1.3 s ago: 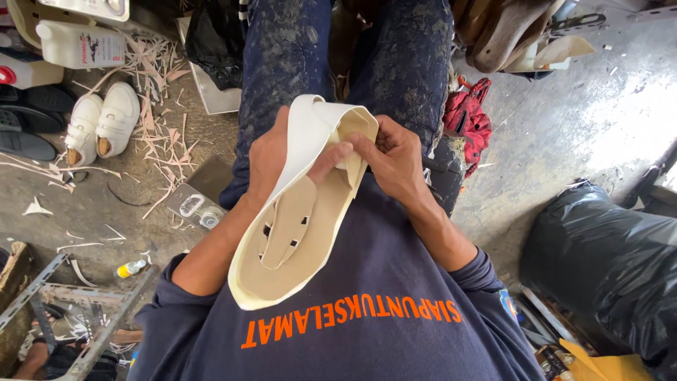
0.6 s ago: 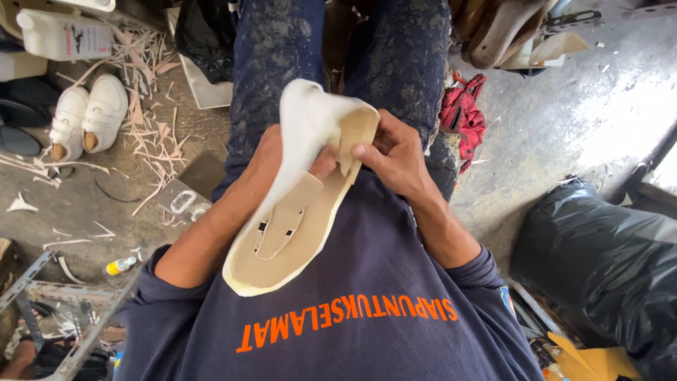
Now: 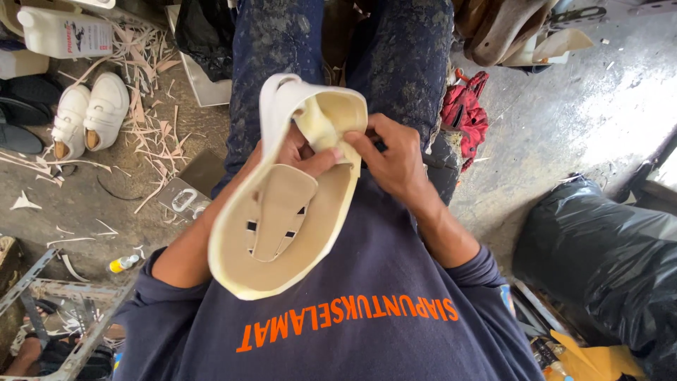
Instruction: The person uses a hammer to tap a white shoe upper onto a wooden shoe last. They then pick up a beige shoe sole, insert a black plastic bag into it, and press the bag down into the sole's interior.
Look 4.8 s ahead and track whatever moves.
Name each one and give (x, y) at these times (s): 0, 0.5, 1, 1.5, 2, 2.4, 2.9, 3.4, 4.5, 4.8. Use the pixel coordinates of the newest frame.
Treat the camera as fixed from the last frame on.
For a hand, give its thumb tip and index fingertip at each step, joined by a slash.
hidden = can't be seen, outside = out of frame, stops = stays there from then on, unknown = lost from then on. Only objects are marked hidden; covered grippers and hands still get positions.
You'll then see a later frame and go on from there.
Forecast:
white shoe upper with beige lining: (288, 190) (294, 193) (305, 188) (317, 214) (317, 230) (314, 246) (347, 242) (328, 255) (340, 225) (344, 218)
left hand: (343, 150)/(338, 140) (350, 153)/(327, 164) (282, 112)/(286, 77) (283, 131)/(292, 119) (304, 136)/(306, 147) (326, 153)/(320, 113) (294, 137)/(309, 142) (339, 166)/(336, 150) (325, 131)/(320, 125) (312, 125)/(312, 120)
right hand: (351, 131)/(354, 131) (334, 151)/(341, 134) (372, 141)/(354, 117) (321, 137)/(330, 131) (323, 148)/(332, 135) (326, 136)/(324, 134) (336, 146)/(358, 154) (338, 138)/(330, 139) (369, 126)/(356, 88) (346, 131)/(347, 124)

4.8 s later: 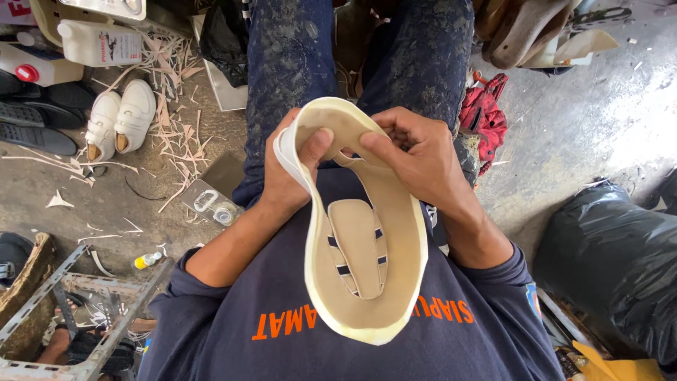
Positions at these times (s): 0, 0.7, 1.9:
white shoe upper with beige lining: (358, 220) (362, 214) (355, 145)
left hand: (328, 129)/(328, 124) (341, 135)/(337, 113) (249, 65)/(221, 61)
right hand: (361, 135)/(362, 128) (377, 125)/(379, 102) (433, 51)/(456, 25)

